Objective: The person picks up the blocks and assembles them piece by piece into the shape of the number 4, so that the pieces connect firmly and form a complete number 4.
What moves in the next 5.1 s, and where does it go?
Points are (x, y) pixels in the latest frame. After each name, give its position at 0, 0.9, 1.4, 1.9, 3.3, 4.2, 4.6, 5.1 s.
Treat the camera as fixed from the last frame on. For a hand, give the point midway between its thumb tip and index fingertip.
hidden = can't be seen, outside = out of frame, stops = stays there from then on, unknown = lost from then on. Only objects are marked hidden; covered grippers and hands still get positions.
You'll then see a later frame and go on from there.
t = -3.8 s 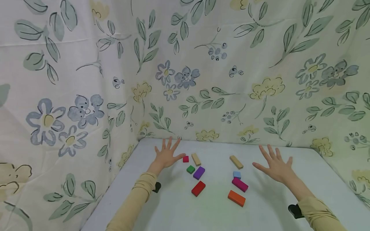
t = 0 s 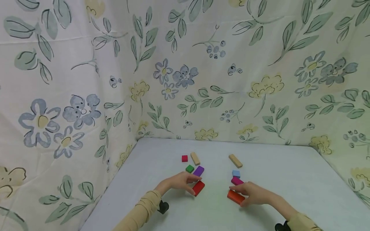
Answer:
long red block: (198, 188) (198, 189) (198, 189) (198, 189) (214, 177) (219, 179) stops
left hand: (199, 187) (198, 189) (197, 189) (197, 190) (213, 178) (218, 180) stops

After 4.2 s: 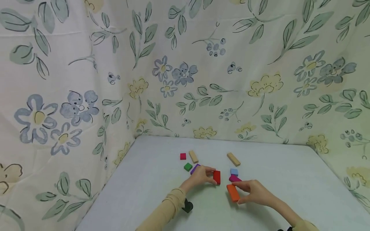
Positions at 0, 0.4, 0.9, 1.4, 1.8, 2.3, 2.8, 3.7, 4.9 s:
long orange block: (233, 193) (233, 193) (233, 193) (234, 195) (233, 195) (231, 195) (224, 193) (218, 191) (217, 192)
left hand: (216, 178) (216, 178) (216, 179) (216, 179) (219, 180) (220, 185) (219, 187) stops
right hand: (234, 193) (234, 193) (234, 193) (234, 195) (234, 195) (231, 196) (224, 194) (218, 193) (218, 195)

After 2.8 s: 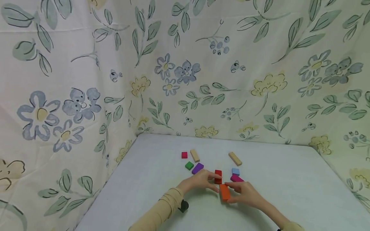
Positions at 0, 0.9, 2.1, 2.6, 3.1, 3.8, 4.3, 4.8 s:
long orange block: (225, 192) (219, 190) stops
right hand: (225, 194) (220, 193) (219, 194) (219, 194) (219, 194) (228, 187) (237, 172) (242, 166)

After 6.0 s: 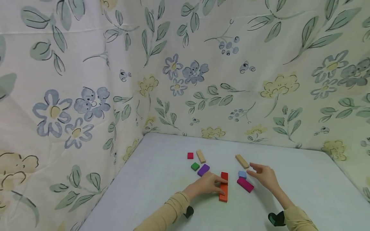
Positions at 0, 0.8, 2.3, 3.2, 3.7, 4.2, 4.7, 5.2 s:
small light blue square block: (242, 175) (242, 175) (246, 169) (235, 157) (228, 159) (227, 164) (224, 168) (224, 169)
right hand: (249, 169) (247, 176) (250, 171) (239, 158) (231, 160) (230, 165) (227, 168) (227, 170)

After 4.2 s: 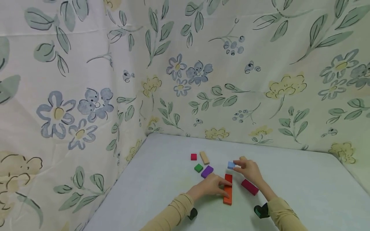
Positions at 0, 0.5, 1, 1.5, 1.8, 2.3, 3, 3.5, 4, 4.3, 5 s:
right hand: (234, 166) (231, 170) (231, 172) (231, 174) (231, 174) (231, 173) (233, 171) (244, 174) (253, 180) (254, 185) (254, 191)

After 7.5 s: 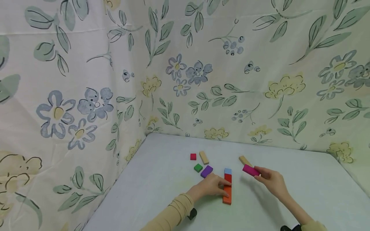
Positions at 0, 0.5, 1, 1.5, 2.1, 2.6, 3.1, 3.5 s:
long magenta block: (251, 171) (250, 165) (246, 164) (243, 169) (241, 172) stops
right hand: (255, 174) (254, 167) (250, 165) (247, 170) (245, 173) stops

